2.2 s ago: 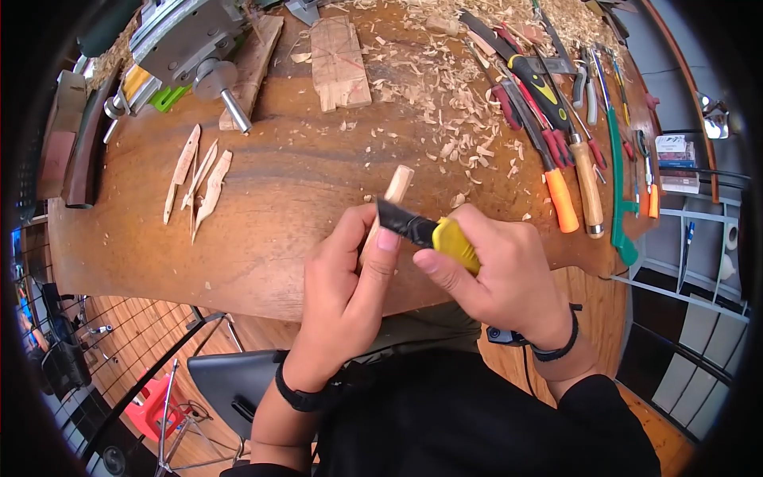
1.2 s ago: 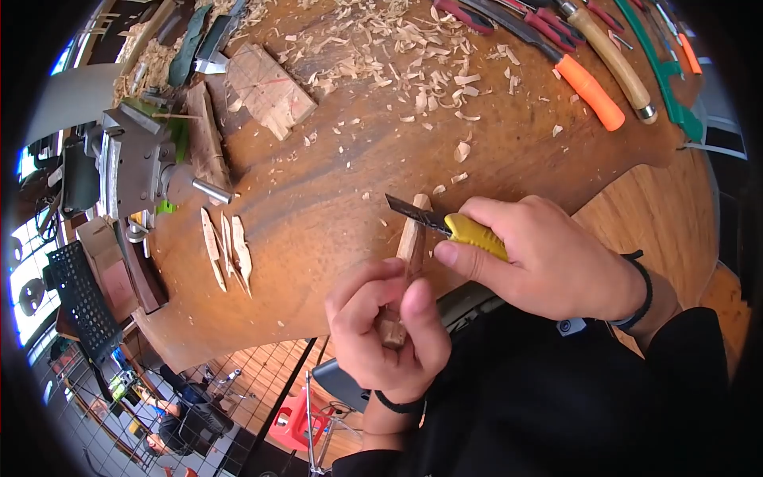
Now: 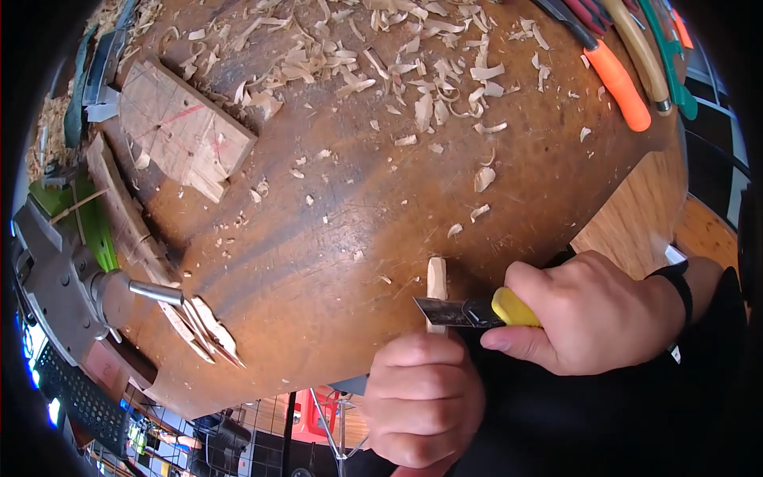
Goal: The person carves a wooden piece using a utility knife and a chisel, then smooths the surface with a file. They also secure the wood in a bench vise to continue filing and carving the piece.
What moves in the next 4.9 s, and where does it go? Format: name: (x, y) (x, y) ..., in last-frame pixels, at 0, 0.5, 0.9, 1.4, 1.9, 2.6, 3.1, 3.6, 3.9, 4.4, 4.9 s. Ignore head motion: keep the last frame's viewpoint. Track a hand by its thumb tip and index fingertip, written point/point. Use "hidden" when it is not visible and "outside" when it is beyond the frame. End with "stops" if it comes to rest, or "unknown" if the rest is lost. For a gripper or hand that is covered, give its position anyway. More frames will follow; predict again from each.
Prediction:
yellow utility knife: (498, 309) (483, 299) (514, 308) (489, 277) (512, 301) (496, 294) (497, 296) (493, 288) (497, 290) (489, 283) (476, 274)
left hand: outside/(451, 426) outside/(484, 414) outside/(469, 419) outside/(478, 417) outside/(479, 412) outside/(487, 410) outside/(472, 416) outside/(474, 412) outside/(467, 415) outside/(456, 418) outside/(458, 419)
right hand: (484, 350)/(537, 307) (482, 336)/(526, 298) (500, 345)/(549, 309) (503, 301)/(525, 277) (536, 319)/(546, 297) (533, 306)/(536, 289) (536, 309)/(535, 291) (541, 307)/(537, 294) (541, 306)/(537, 293) (534, 302)/(536, 291) (522, 297)/(528, 282)

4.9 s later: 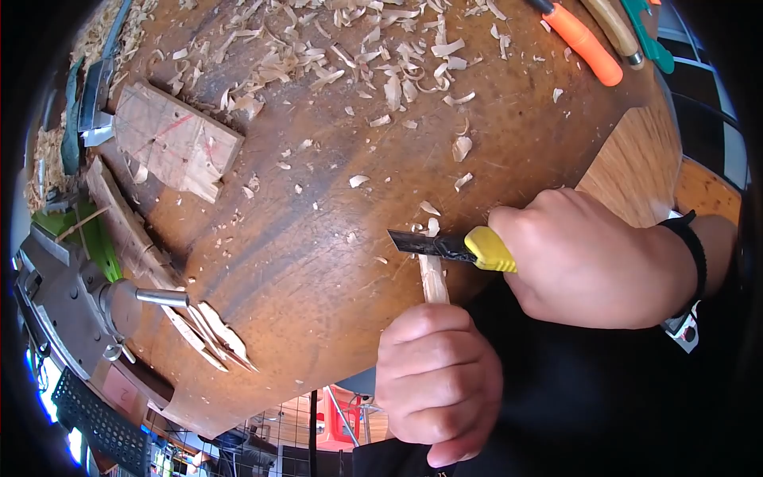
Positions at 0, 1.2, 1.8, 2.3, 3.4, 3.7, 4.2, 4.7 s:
yellow utility knife: (472, 248) (506, 259) (488, 249) (484, 243) (480, 242) (491, 267) (466, 258) (470, 262)
left hand: (449, 465)/(471, 393) (465, 466)/(473, 393) unknown
right hand: (523, 265)/(525, 248) (532, 282)/(563, 267) (510, 268)/(551, 263) (502, 269)/(551, 258) (497, 263)/(536, 267) (510, 290)/(548, 286) (481, 285)/(526, 285) (490, 287)/(527, 294)

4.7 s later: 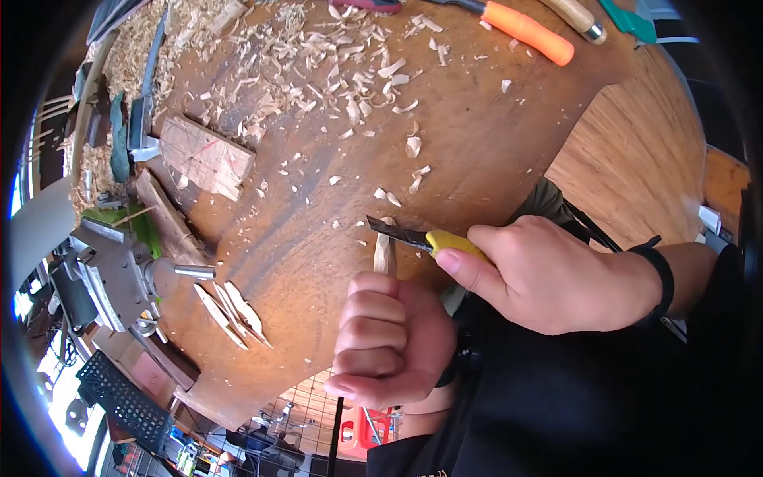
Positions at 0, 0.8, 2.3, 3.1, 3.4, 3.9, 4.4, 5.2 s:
yellow utility knife: (434, 242) (426, 240) (468, 229) (440, 242) (443, 242) (466, 250) (451, 247) (448, 251)
small carved wooden piece with pencil marks: (385, 262) (389, 263) (385, 255) (401, 290) (402, 298) (398, 283) (394, 280) (394, 286)
left hand: (322, 390)/(391, 364) (323, 391)/(393, 361) (399, 274)/(348, 281) (398, 300)/(376, 299) (384, 330)/(376, 307) (365, 448)/(419, 377) (376, 423)/(416, 376) (366, 420)/(402, 378)
right hand: (447, 261)/(498, 274) (445, 269)/(468, 263) (481, 248)/(513, 255) (458, 264)/(500, 248) (457, 265)/(505, 251) (478, 267)/(532, 262) (458, 264)/(515, 266) (454, 268)/(509, 274)

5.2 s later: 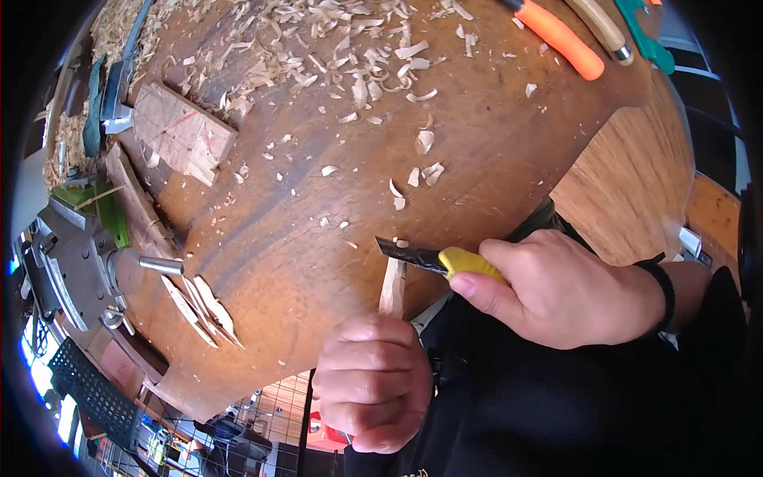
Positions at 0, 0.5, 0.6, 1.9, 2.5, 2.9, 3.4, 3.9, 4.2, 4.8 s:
yellow utility knife: (448, 262) (449, 265) (447, 266) (448, 258) (442, 253) (460, 261) (455, 254) (444, 251) (443, 258) (420, 263)
small carved wooden piece with pencil marks: (391, 302) (392, 306) (386, 304) (398, 302) (403, 300) (418, 308) (403, 305) (406, 299) (395, 306) (384, 308)
left hand: (362, 454)/(393, 400) (345, 447)/(383, 397) (332, 445)/(375, 396) (448, 416)/(425, 396) (459, 430)/(431, 390) (470, 427)/(440, 390) (444, 427)/(425, 391) (473, 396)/(433, 391) (433, 423)/(414, 395) (358, 436)/(393, 398)
right hand: (457, 284)/(509, 291) (461, 291)/(506, 297) (461, 290)/(506, 295) (465, 278)/(515, 279) (459, 278)/(512, 271) (476, 283)/(522, 288) (469, 278)/(517, 284) (463, 279)/(515, 266) (460, 287)/(513, 277) (435, 291)/(483, 292)

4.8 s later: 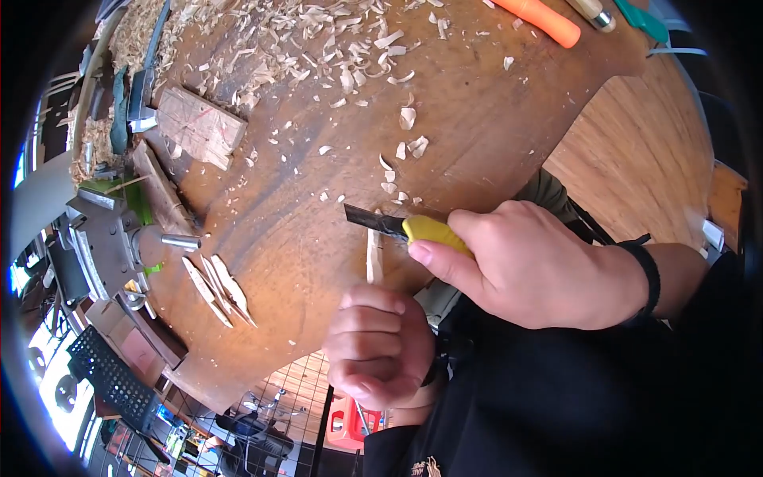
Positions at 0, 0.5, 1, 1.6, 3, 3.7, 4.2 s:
yellow utility knife: (412, 231) (430, 244) (417, 232) (408, 229) (432, 250) (420, 244) (415, 235)
left hand: (340, 394)/(385, 366) (307, 391)/(369, 368) (310, 388)/(366, 363) (331, 395)/(385, 361) (338, 402)/(388, 361) stops
right hand: (424, 255)/(480, 262) (440, 268)/(501, 272) (420, 253)/(478, 267) (408, 245)/(470, 267) (436, 280)/(496, 269) (428, 277)/(485, 262) (425, 267)/(473, 252)

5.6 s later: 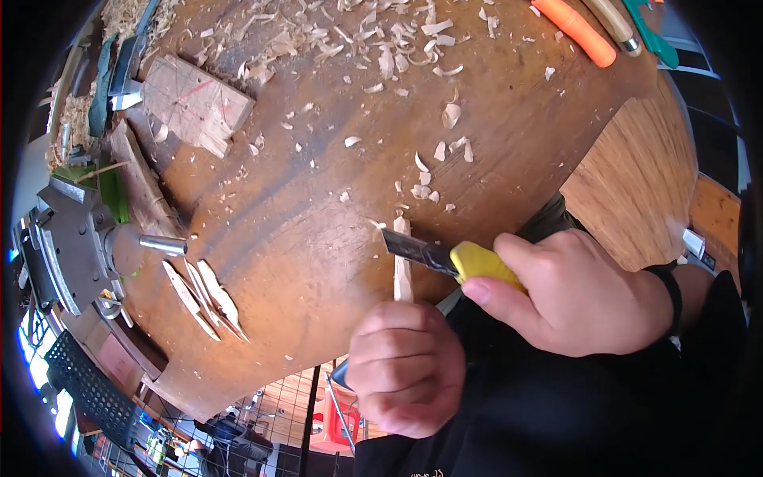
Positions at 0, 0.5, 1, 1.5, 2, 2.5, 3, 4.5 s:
yellow utility knife: (460, 262) (435, 253) (459, 258) (469, 230) (512, 208) (565, 62) (578, 68) (582, 82)
small carved wooden piece with pencil marks: (403, 289) (398, 290) (409, 291) (427, 303) (409, 322) (492, 206) (507, 161) (509, 156)
left hand: (393, 423)/(427, 384) (372, 425)/(413, 387) (379, 419)/(417, 380) (406, 417)/(430, 390) (251, 359)/(317, 389) (439, 261)/(462, 218) (496, 216)/(502, 171) (526, 207)/(506, 179)
right hand: (470, 292)/(523, 282) (448, 285)/(499, 282) (469, 282)/(509, 288) (482, 256)/(520, 270) (463, 307)/(446, 272) (512, 117)/(487, 104) (540, 138)/(508, 115) (534, 149)/(518, 128)

